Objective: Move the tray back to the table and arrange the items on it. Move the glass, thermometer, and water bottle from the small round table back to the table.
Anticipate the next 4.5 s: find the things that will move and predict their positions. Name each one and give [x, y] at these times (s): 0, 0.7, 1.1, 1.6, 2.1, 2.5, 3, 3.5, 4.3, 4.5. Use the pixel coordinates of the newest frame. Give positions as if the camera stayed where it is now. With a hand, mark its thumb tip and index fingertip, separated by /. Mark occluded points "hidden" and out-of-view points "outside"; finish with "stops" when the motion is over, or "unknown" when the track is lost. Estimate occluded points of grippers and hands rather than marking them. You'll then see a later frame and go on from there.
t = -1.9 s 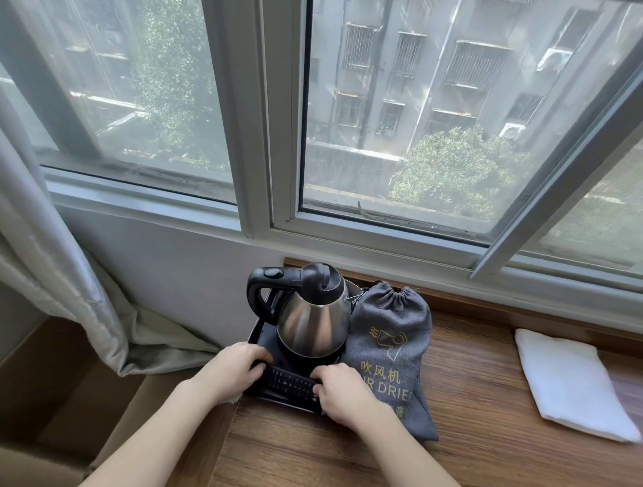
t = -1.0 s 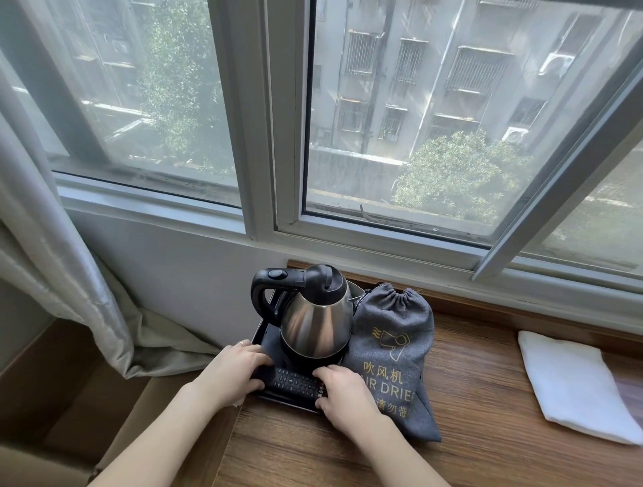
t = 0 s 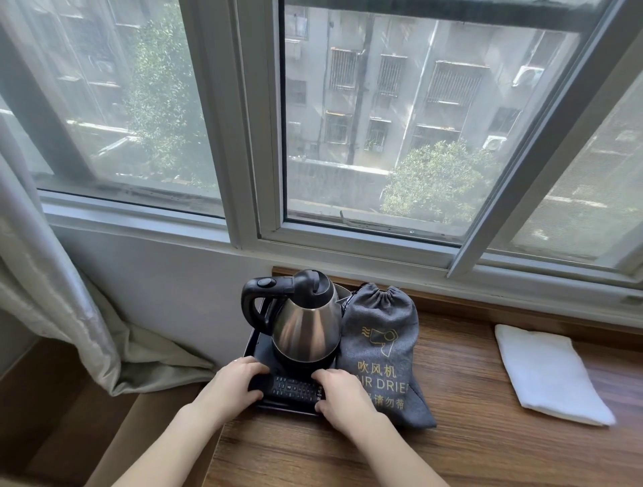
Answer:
black remote control: [287, 390] [303, 389] [303, 389] [303, 389] [303, 389] [303, 389] [303, 389] hidden hidden hidden
black tray: [318, 365] [326, 369] [329, 370] [330, 367] [331, 368] [326, 361] [326, 361] [326, 361] hidden hidden
left hand: [262, 390]/[272, 363] [288, 380]/[262, 325] [294, 375]/[269, 331] [296, 372]/[270, 327] [297, 373]/[268, 324] [289, 349]/[258, 318] [411, 361]/[410, 320] outside outside outside
right hand: [321, 400]/[314, 370] [378, 367]/[439, 335] [373, 380]/[406, 344] [374, 378]/[402, 344] [375, 376]/[401, 347] [370, 344]/[422, 313] [422, 354]/[445, 324] outside outside outside

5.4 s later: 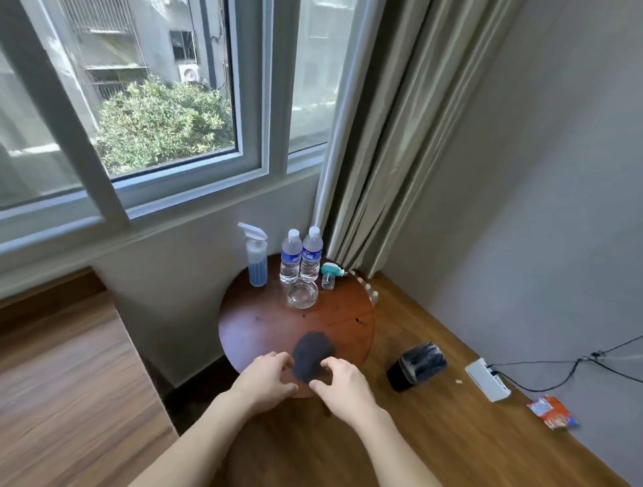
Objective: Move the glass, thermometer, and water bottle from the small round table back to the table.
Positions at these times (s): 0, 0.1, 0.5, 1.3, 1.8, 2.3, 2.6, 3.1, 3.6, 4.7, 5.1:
clear glass ashtray: [300, 293] [300, 293] [300, 293] [303, 293] [302, 295] [294, 291] [270, 298] [192, 319] [64, 392] outside outside
teal and white plug-in device: [331, 274] [331, 274] [331, 274] [331, 274] [327, 274] [325, 274] [308, 277] [236, 283] [121, 337] outside outside
left hand: [295, 384]/[293, 362] [301, 367]/[297, 348] [309, 326]/[303, 312] [319, 297]/[290, 275] [317, 295]/[295, 277] [310, 293]/[286, 273] [292, 298]/[260, 276] [220, 322]/[171, 294] [98, 399]/[11, 371] outside unknown
right hand: [310, 379]/[321, 360] [314, 365]/[322, 348] [322, 329]/[329, 318] [330, 281]/[338, 257] [323, 283]/[329, 260] [321, 286]/[325, 260] [306, 292]/[306, 263] [233, 303]/[234, 268] [108, 372]/[118, 314] outside outside

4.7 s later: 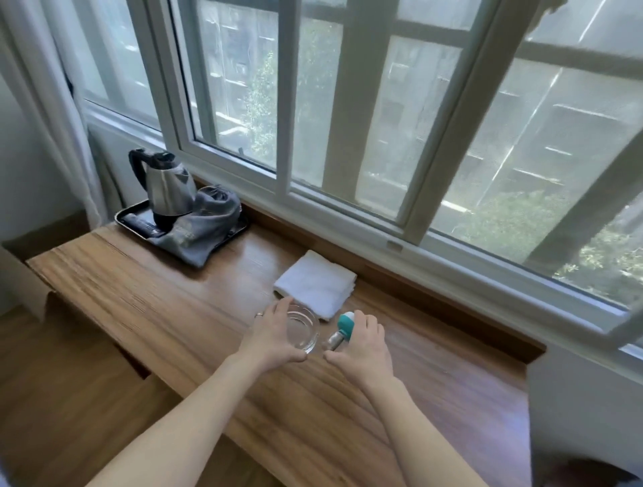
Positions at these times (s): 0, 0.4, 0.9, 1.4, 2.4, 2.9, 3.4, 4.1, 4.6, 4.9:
clear glass ashtray: [295, 327] [255, 300] [239, 261] [236, 260] [235, 266] stops
teal and white plug-in device: [344, 328] [297, 296] [280, 255] [269, 241] [262, 235] [263, 223] [265, 221] [258, 219] stops
left hand: [306, 355]/[292, 298] [261, 316]/[252, 271] [246, 268]/[237, 233] [237, 260]/[235, 231] [256, 238]/[262, 225] [257, 231]/[262, 213] [255, 230]/[260, 215] [252, 218]/[255, 206] [253, 218]/[256, 212] [248, 218]/[253, 212]
right hand: [326, 351]/[348, 316] [278, 315]/[303, 284] [264, 269]/[286, 244] [251, 253]/[274, 234] [247, 243]/[270, 227] [249, 233]/[276, 215] [266, 222]/[272, 219] [258, 225]/[261, 226] [246, 233]/[268, 219] [239, 227]/[263, 217]

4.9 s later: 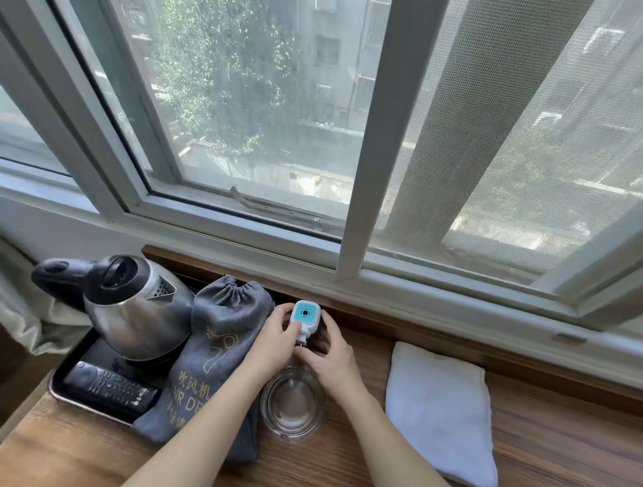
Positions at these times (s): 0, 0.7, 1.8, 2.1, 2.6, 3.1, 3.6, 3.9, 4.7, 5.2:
left hand: [294, 321]/[297, 305] [297, 325]/[284, 297] [296, 420]/[300, 352] [291, 419]/[300, 354] [323, 404]/[328, 345] [448, 463]/[449, 395] outside outside outside outside
right hand: [291, 352]/[314, 310] [289, 353]/[321, 314] [295, 421]/[318, 352] [293, 428]/[319, 353] [321, 401]/[351, 350] [453, 453]/[478, 419] outside outside outside outside

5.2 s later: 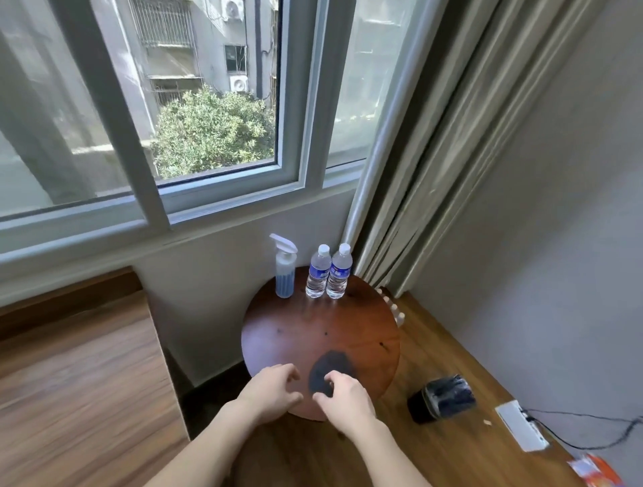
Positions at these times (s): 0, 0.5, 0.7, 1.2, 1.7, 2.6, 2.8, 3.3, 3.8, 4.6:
water bottle with blue label: [318, 271] [318, 271] [318, 271] [318, 272] [319, 274] [295, 282] [263, 284] [133, 316] outside outside
water bottle with blue label: [340, 271] [340, 271] [340, 271] [340, 271] [340, 270] [317, 275] [290, 277] [175, 298] [7, 375] outside
left hand: [300, 392]/[300, 372] [321, 327]/[317, 313] [327, 308]/[313, 289] [337, 267]/[314, 255] [333, 267]/[320, 252] [313, 273]/[296, 261] [284, 276]/[262, 262] [150, 316]/[109, 290] outside outside
right hand: [314, 391]/[324, 375] [331, 335]/[339, 326] [335, 314]/[343, 307] [342, 279]/[358, 264] [335, 273]/[343, 258] [313, 276]/[322, 264] [283, 278]/[294, 268] [150, 313]/[172, 285] outside outside

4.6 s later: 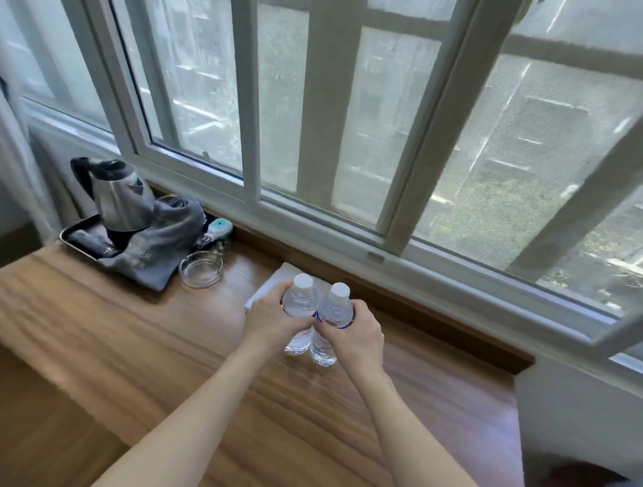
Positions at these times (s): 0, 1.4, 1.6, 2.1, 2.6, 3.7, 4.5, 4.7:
water bottle with blue label: [299, 311] [228, 220] [231, 220] [238, 221] stops
water bottle with blue label: [333, 320] [252, 231] [253, 231] [261, 231] [266, 231] stops
left hand: [319, 321]/[304, 292] [234, 225]/[237, 203] [237, 228]/[239, 204] [244, 230]/[246, 203] [247, 229]/[253, 200] [244, 241]/[241, 213] stops
right hand: [314, 321]/[338, 315] [234, 224]/[255, 222] [236, 224]/[255, 221] [246, 227]/[264, 220] [252, 230]/[270, 219] [246, 238]/[274, 224] [240, 240]/[273, 228] [243, 243]/[273, 230]

